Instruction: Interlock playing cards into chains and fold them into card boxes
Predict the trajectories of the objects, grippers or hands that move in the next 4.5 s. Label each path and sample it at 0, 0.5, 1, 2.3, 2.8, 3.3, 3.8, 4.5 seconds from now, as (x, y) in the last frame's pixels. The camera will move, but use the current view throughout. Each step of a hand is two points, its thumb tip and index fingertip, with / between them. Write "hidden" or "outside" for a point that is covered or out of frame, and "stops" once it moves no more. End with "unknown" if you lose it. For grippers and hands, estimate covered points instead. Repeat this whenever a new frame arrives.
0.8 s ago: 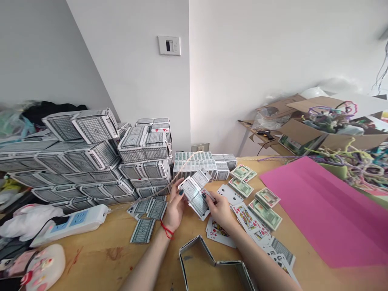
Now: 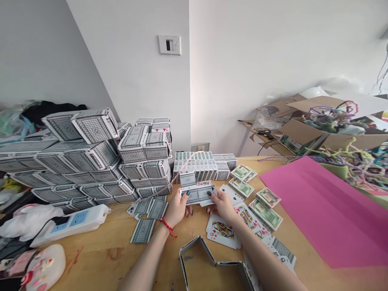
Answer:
chain of interlocked folded playing cards: (196, 192) (197, 193) (197, 191) (196, 202) (194, 207) (188, 210) (185, 211) (190, 206)
red queen playing card: hidden hidden hidden (220, 194) (219, 179) (210, 184) (203, 192) (203, 195)
left hand: (190, 193)/(191, 193) (192, 196)/(192, 198) (189, 193)/(189, 186) (186, 192)/(187, 185) (185, 194)/(188, 187) (185, 193)/(186, 188) (184, 193)/(185, 188) (181, 191)/(181, 182)
right hand: (208, 192)/(209, 197) (209, 194)/(211, 199) (214, 202)/(214, 202) (225, 193)/(229, 195) (223, 180)/(220, 180) (213, 188)/(208, 198) (206, 195)/(212, 217) (205, 199)/(214, 217)

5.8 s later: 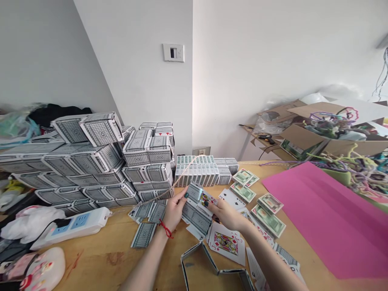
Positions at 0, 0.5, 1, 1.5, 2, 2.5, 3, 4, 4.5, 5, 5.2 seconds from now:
left hand: (187, 197)/(188, 187) (189, 199)/(191, 188) (189, 198)/(191, 187) (188, 196)/(189, 195) (190, 200)/(191, 196) (192, 200)/(192, 196) (190, 198)/(189, 192) (189, 197)/(188, 194) (192, 202)/(190, 204) stops
right hand: (206, 203)/(214, 215) (204, 203)/(214, 214) (205, 201)/(214, 213) (211, 198)/(214, 203) (211, 198)/(215, 204) (209, 201)/(210, 207) (211, 199)/(213, 207) (209, 199)/(214, 208) (213, 197)/(218, 206) (212, 198)/(216, 207) (210, 199)/(215, 207)

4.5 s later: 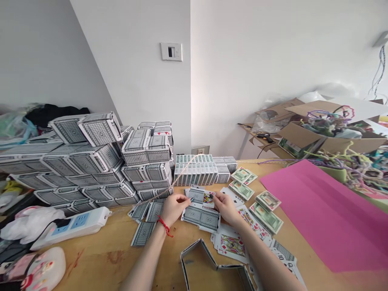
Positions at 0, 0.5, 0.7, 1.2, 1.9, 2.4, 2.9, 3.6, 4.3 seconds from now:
chain of interlocked folded playing cards: (201, 214) (200, 215) (200, 216) (200, 215) (198, 214) (193, 218) (199, 217) (198, 217) (196, 216)
right hand: (212, 195)/(217, 204) (210, 196)/(215, 205) (209, 197)/(214, 205) (210, 197)/(216, 205) (209, 197)/(213, 205) (204, 201)/(208, 209) (208, 199)/(212, 207) (208, 200)/(212, 207) (205, 200)/(207, 207)

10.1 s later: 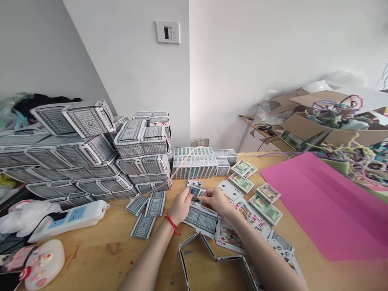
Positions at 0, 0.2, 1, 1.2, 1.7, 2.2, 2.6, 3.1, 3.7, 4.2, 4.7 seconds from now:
chain of interlocked folded playing cards: (200, 214) (200, 215) (200, 216) (200, 216) (199, 216) (195, 212) (195, 209) (199, 201) (194, 190) (198, 181) (194, 184)
two of spades playing card: (230, 190) (230, 190) (230, 190) (230, 190) (230, 190) (227, 189) (224, 188) (225, 190) (226, 190) (210, 202) (213, 184)
left hand: (194, 193)/(198, 192) (197, 193)/(198, 193) (197, 193)/(196, 198) (197, 192)/(194, 200) (196, 191)/(190, 202) (188, 189)/(184, 198) (185, 187)/(184, 187) (185, 189)/(185, 179) (182, 184)/(183, 184) (185, 188)/(184, 182) (201, 202)/(200, 191)
right hand: (196, 199)/(203, 202) (196, 199)/(202, 203) (198, 196)/(202, 202) (198, 199)/(203, 204) (197, 200)/(200, 202) (214, 180)/(210, 186) (225, 200)/(227, 185) (229, 200)/(230, 189) (227, 188)/(230, 192) (211, 196)/(215, 199) (218, 181)/(218, 183)

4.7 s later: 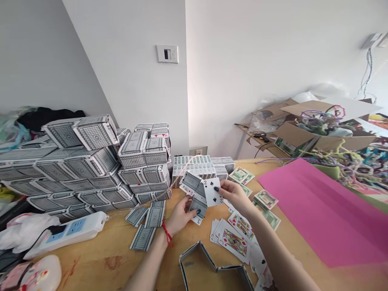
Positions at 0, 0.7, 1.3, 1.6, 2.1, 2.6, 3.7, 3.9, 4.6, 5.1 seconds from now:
two of spades playing card: (212, 192) (219, 209) (218, 207) (218, 210) (217, 216) (217, 218) (216, 219) (216, 220) (216, 214) (217, 217)
left hand: (201, 211)/(200, 199) (199, 207)/(199, 199) stops
right hand: (217, 188)/(217, 191) (222, 206)/(220, 209) (222, 204)/(219, 207) (221, 205)/(219, 210) (220, 209)/(226, 216) (219, 211)/(227, 214) (219, 213)/(227, 216) (218, 212)/(226, 216) (217, 207)/(223, 213) (218, 209)/(226, 212)

